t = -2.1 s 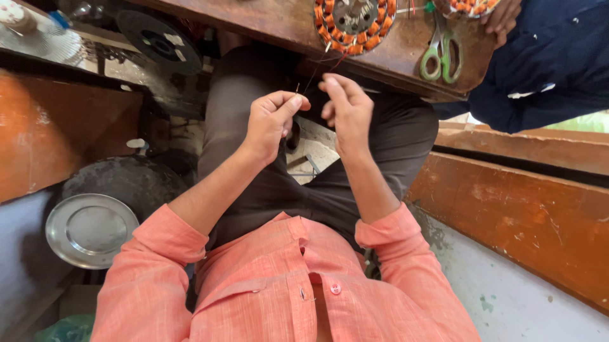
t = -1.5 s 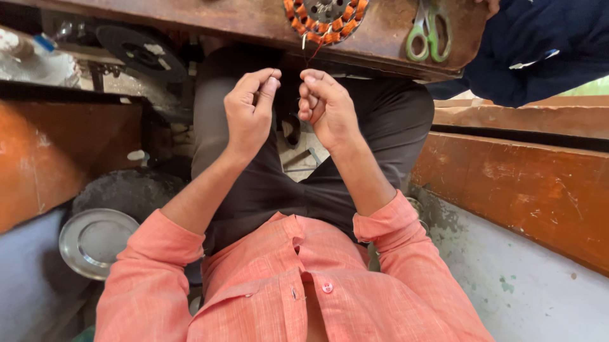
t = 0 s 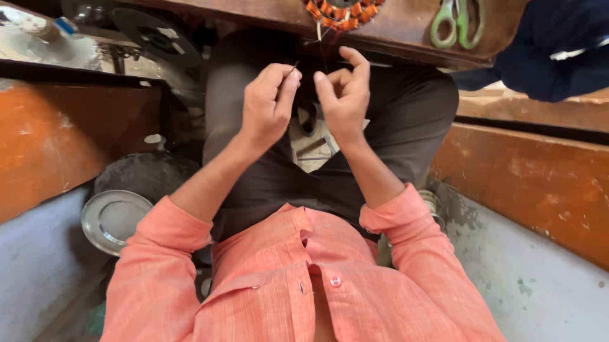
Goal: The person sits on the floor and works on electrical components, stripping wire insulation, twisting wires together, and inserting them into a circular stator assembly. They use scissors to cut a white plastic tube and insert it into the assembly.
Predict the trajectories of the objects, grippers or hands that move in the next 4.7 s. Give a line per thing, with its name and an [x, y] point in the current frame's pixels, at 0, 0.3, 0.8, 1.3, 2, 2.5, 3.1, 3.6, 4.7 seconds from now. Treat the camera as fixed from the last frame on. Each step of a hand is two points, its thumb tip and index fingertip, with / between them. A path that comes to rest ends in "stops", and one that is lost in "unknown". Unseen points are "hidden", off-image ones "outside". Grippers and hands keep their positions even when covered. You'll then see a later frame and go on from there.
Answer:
grey insulated wire: [294, 67] [320, 65] [249, 82] hidden hidden [250, 92] hidden hidden [253, 27]
left hand: [296, 76]/[297, 73] [315, 66]/[316, 59] [315, 72]/[322, 58] [310, 70]/[323, 56] [310, 76]/[323, 63] [312, 77]/[325, 64] [310, 76]/[323, 63] [315, 77]/[329, 63] [335, 66]/[335, 59]
right hand: [318, 75]/[341, 50] [318, 72]/[339, 50] [327, 66]/[330, 63] [326, 65]/[321, 72] [335, 70]/[334, 77] [332, 70]/[336, 73] [331, 74]/[335, 74] [340, 69]/[333, 78] [345, 67]/[348, 65]

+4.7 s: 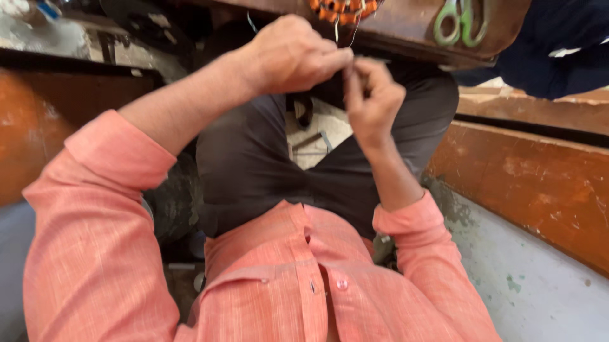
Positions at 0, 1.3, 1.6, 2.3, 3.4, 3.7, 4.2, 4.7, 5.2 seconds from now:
grey insulated wire: [252, 23] [340, 55] [333, 51] [332, 60] [329, 51] [287, 71] [272, 23] [273, 26] [268, 16]
left hand: [335, 67]/[335, 60] [337, 70]/[330, 58] [324, 65]/[329, 49] [315, 69]/[332, 45] [318, 70]/[331, 48] [253, 108]/[271, 93] [210, 6]/[214, 12] [212, 19]/[219, 3] outside/[218, 8]

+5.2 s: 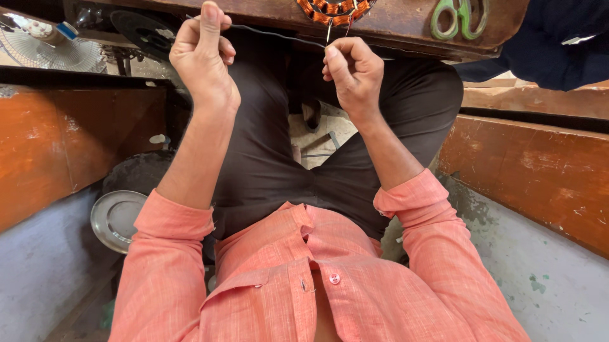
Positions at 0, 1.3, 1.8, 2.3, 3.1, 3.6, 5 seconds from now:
grey insulated wire: [262, 31] hidden hidden [287, 30] stops
dark insulated wire: hidden hidden hidden hidden hidden [333, 113] [329, 186]
red insulated wire: hidden hidden hidden hidden [319, 82] [343, 142] hidden
left hand: [207, 9]/[217, 28] [316, 95]/[305, 125] [317, 116]/[305, 139] [323, 117]/[308, 139] [320, 89]/[326, 88] [320, 88]/[329, 91] [372, 338]/[378, 307]
right hand: [332, 50]/[329, 54] outside/[483, 305] unknown

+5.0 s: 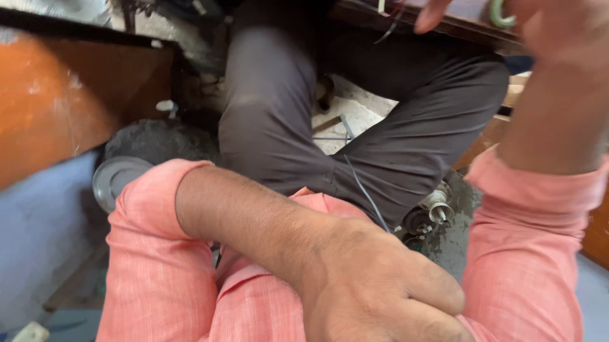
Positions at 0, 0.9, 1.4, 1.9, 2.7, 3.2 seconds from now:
dark insulated wire: [362, 185] [386, 70] [397, 19] [392, 4] stops
left hand: outside/[408, 329] [361, 119]/[364, 110] [385, 27]/[387, 17] [387, 30]/[396, 8] [373, 29]/[393, 13] [376, 26]/[393, 10]
right hand: [473, 13]/outside [387, 17]/outside [396, 39]/[439, 8] [399, 21]/[405, 19] [399, 30]/[389, 43] [395, 23]/[402, 21]

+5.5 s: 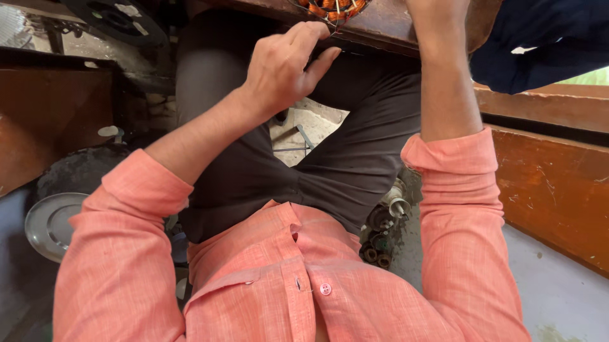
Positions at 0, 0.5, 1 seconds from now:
left hand: [335, 48]/[326, 29] [322, 45]/[335, 21] [315, 44]/[332, 24]

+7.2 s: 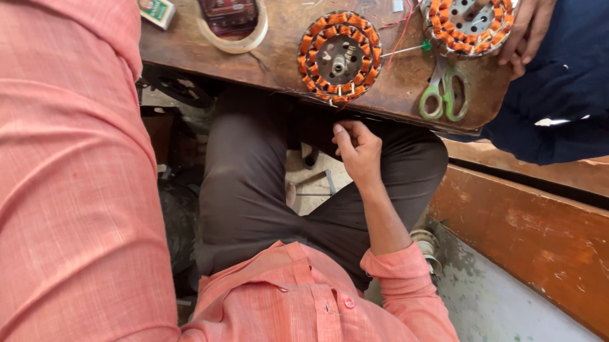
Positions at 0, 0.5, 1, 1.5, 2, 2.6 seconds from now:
green-handled scissors: [443, 85] [443, 85] [443, 85] [437, 85] [450, 94] [280, 176]
white plastic tube: hidden hidden hidden [74, 115] [102, 125] [12, 198]
right hand: [337, 127]/[336, 125] [335, 130]/[335, 127] [337, 129]/[337, 127] [437, 108]/[452, 95] [449, 119]/[462, 92] [263, 251]/[253, 181]

